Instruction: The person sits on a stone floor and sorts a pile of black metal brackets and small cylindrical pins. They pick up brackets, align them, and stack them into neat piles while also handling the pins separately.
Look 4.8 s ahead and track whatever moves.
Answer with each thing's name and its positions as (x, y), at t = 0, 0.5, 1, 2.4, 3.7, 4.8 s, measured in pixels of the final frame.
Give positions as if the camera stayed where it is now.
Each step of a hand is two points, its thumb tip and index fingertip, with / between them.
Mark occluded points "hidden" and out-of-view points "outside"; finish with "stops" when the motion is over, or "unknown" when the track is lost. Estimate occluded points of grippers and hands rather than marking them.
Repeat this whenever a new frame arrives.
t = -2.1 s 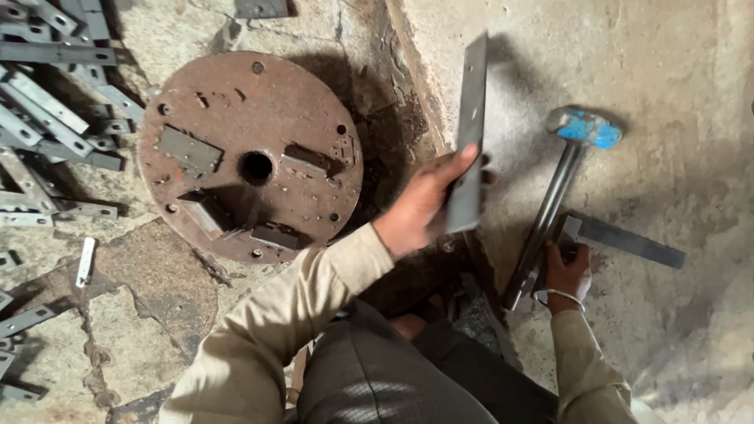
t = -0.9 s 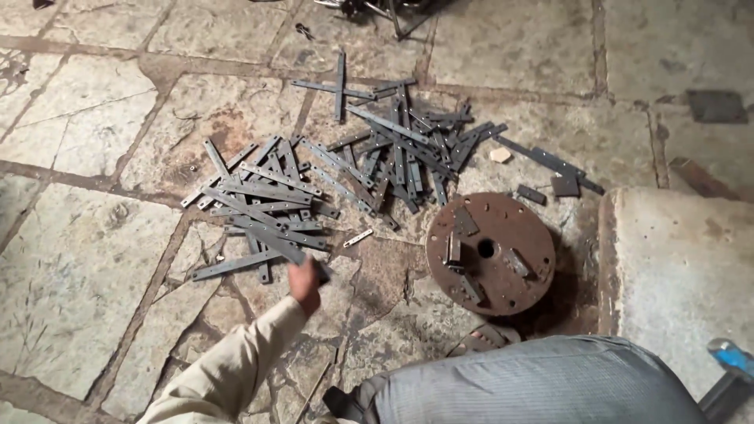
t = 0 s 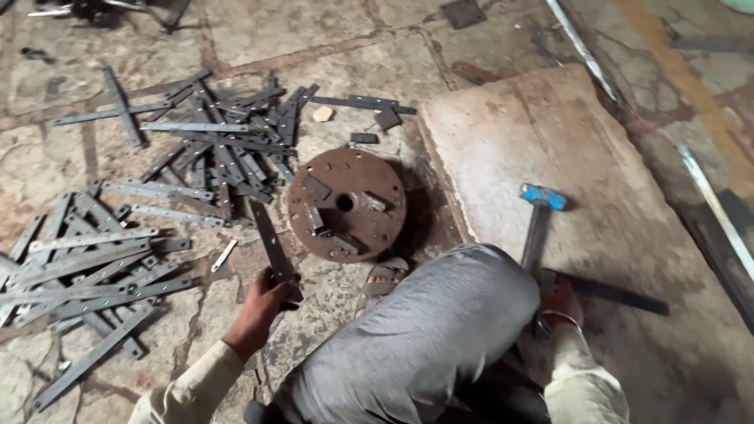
short flat metal plate: (272, 250) (511, 198) (638, 345) (569, 345) hidden hidden
left hand: (290, 280)/(293, 274) (502, 213)/(500, 217) (600, 290)/(574, 282) (359, 64)/(358, 74) (249, 290)/(255, 295) (259, 292)/(265, 294)
right hand: (539, 290)/(559, 283) (569, 277)/(554, 271) (626, 332)/(631, 333) (509, 246)/(514, 230) (496, 237)/(500, 218) (489, 223)/(486, 206)

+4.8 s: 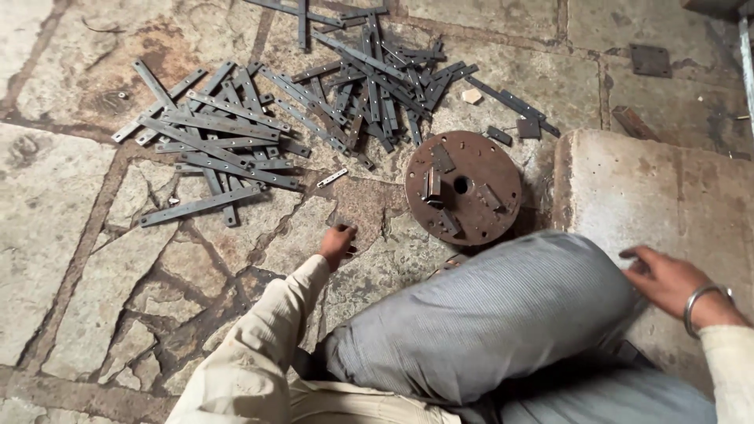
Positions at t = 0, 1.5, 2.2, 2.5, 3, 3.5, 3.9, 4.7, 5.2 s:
bundle of flat metal brackets: (200, 206) (200, 206) (200, 206) (204, 209) (173, 207) (161, 191) (106, 194) (126, 208) (122, 199)
flat metal bracket with holes: hidden (177, 130) (177, 130) (177, 130) (198, 147) hidden hidden hidden hidden
flat metal bracket with holes: hidden hidden hidden hidden hidden hidden hidden (148, 138) (217, 165)
left hand: (354, 226)/(355, 231) (242, 123)/(251, 132) (173, 211)/(182, 225) (183, 203)/(192, 229) (162, 202)/(168, 202) (114, 197)/(147, 171) (103, 179)/(118, 179) (98, 184)/(98, 180) (119, 180)/(130, 186)
right hand: (625, 272)/(624, 255) (393, 144)/(397, 132) (305, 120)/(313, 109) (242, 154)/(249, 141) (265, 174)/(265, 161) (231, 186)/(232, 180) (263, 186)/(261, 160) (181, 209)/(169, 191) (257, 186)/(254, 168)

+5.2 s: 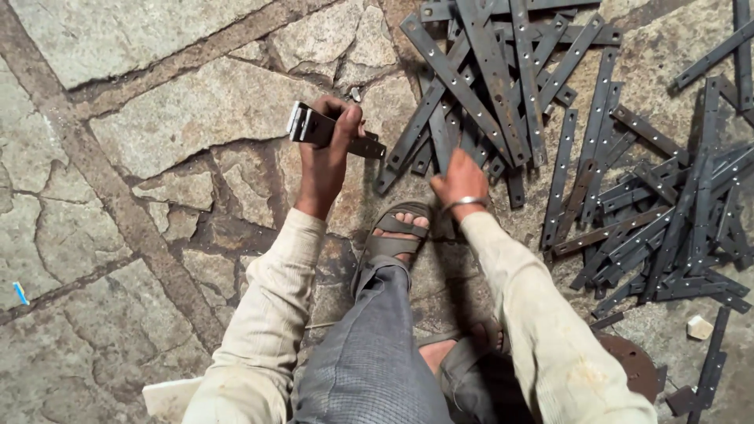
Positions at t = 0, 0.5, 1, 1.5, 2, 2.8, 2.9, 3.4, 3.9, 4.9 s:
bundle of flat metal brackets: (330, 130) (319, 132) (312, 119) (308, 114) (291, 118) (298, 126) (296, 116) (319, 95) (298, 98) (375, 115)
flat metal bracket with holes: (444, 147) (395, 146) (331, 116) hidden hidden hidden hidden hidden hidden hidden
flat metal bracket with holes: (459, 91) (459, 91) (459, 91) (448, 113) hidden hidden hidden hidden hidden hidden
flat metal bracket with holes: (492, 78) (492, 78) (492, 78) (472, 104) (528, 216) hidden hidden hidden hidden hidden
flat metal bracket with holes: hidden (423, 99) (423, 99) (423, 99) (423, 99) (423, 99) (423, 99) (431, 132) (438, 81) hidden
left hand: (354, 111)/(353, 117) (339, 141)/(337, 84) (345, 112)/(335, 112) (352, 108)/(341, 91) (343, 107)/(334, 105) (361, 125)/(339, 104) (360, 114)/(339, 98) (379, 95)/(357, 81) (362, 101)/(345, 89) (413, 131)/(386, 95)
right hand: (439, 177)/(459, 156) (413, 199)/(422, 180) (463, 132)/(521, 82) (465, 180)/(487, 165) (501, 243)/(508, 230) (380, 163)/(376, 110) (415, 150)/(404, 111) (423, 143)/(420, 141) (444, 106)/(455, 90) (436, 154)/(482, 120)

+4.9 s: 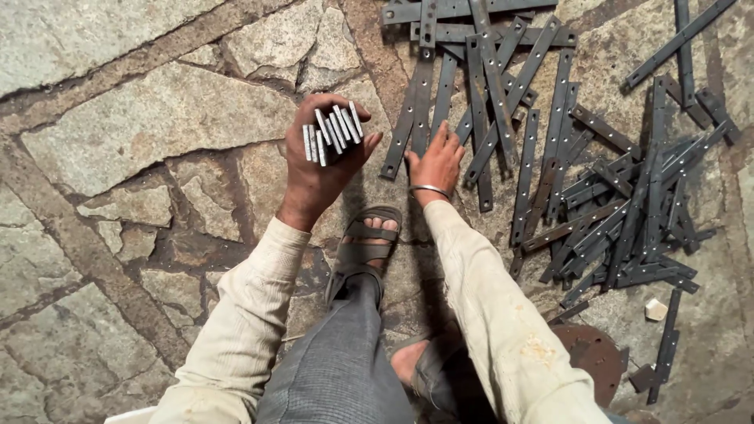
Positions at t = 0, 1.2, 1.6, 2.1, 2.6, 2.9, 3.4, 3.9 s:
bundle of flat metal brackets: (332, 132) (309, 135) (316, 132) (374, 151) (362, 160) (363, 154) (360, 154) (366, 160)
flat metal bracket with holes: (443, 100) (447, 109) (443, 143) hidden hidden hidden hidden hidden
left hand: (377, 140)/(347, 105) (362, 138)/(331, 108) (364, 138)/(332, 105) (392, 167)/(382, 122) (380, 173)/(375, 125) stops
right hand: (405, 157)/(448, 123) (429, 156)/(462, 144) (440, 195)/(469, 178) (377, 195)/(389, 107) (368, 191)/(360, 126) (380, 173)/(375, 123) (370, 177)/(357, 128) (360, 183)/(350, 138)

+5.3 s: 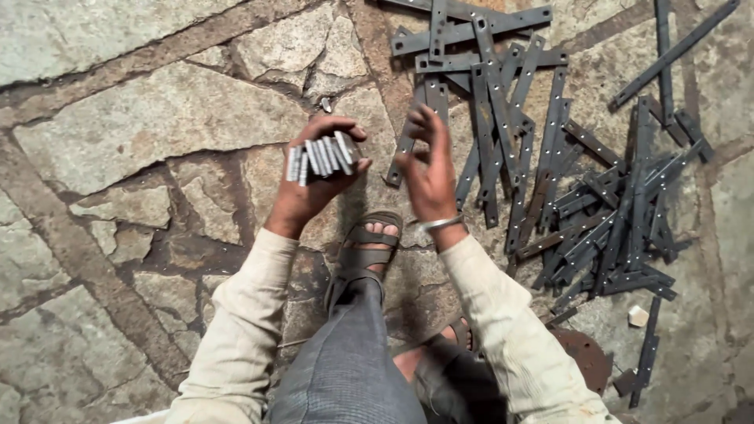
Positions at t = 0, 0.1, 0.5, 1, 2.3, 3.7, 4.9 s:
bundle of flat metal brackets: (320, 158) (310, 153) (307, 143) (307, 146) (327, 152) (324, 148) (314, 154)
flat metal bracket with holes: (436, 124) (436, 124) (436, 141) (443, 143) hidden hidden hidden
flat metal bracket with holes: (423, 191) (423, 191) (423, 191) (423, 191) (430, 163) hidden hidden
flat metal bracket with holes: (497, 100) (497, 100) (497, 100) (497, 100) (497, 100) (470, 127) hidden
flat metal bracket with holes: hidden hidden hidden hidden (517, 108) (517, 108) (483, 146)
left hand: (371, 167)/(356, 123) (365, 167)/(344, 114) (359, 153)/(339, 114) (358, 155)/(339, 121) (376, 170)/(362, 127) (372, 162)/(354, 119) (364, 170)/(341, 108)
right hand: (399, 155)/(427, 109) (422, 151)/(457, 130) (429, 177)/(448, 166) (428, 168)/(438, 175) (420, 167)/(442, 158) (456, 160)/(476, 150) (475, 150)/(482, 144)

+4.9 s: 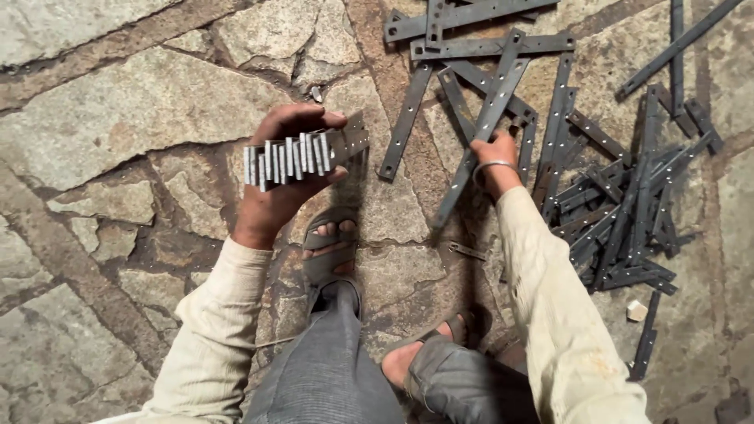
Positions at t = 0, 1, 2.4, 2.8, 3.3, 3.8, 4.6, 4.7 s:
flat metal bracket with holes: (481, 141) (369, 136) (446, 131) (432, 131) (365, 126) hidden hidden hidden
flat metal bracket with holes: (497, 88) (497, 88) (497, 88) (497, 120) (384, 120) (365, 126) (365, 120) (363, 119)
flat metal bracket with holes: (404, 121) (404, 121) (404, 121) (404, 121) (404, 121) (404, 121) (454, 213) (471, 268)
left hand: (350, 174)/(322, 109) (341, 179)/(307, 104) (335, 187)/(295, 112) (334, 179)/(295, 112) (338, 183)/(299, 95) (332, 177)/(292, 96) (328, 174)/(292, 95) (327, 172)/(290, 95)
right hand: (474, 145)/(481, 137) (451, 136)/(475, 104) (500, 165)/(527, 145) (457, 131)/(486, 129) (379, 127)/(379, 100) (397, 110)/(427, 99) (449, 239)/(449, 235) (452, 256)/(453, 255)

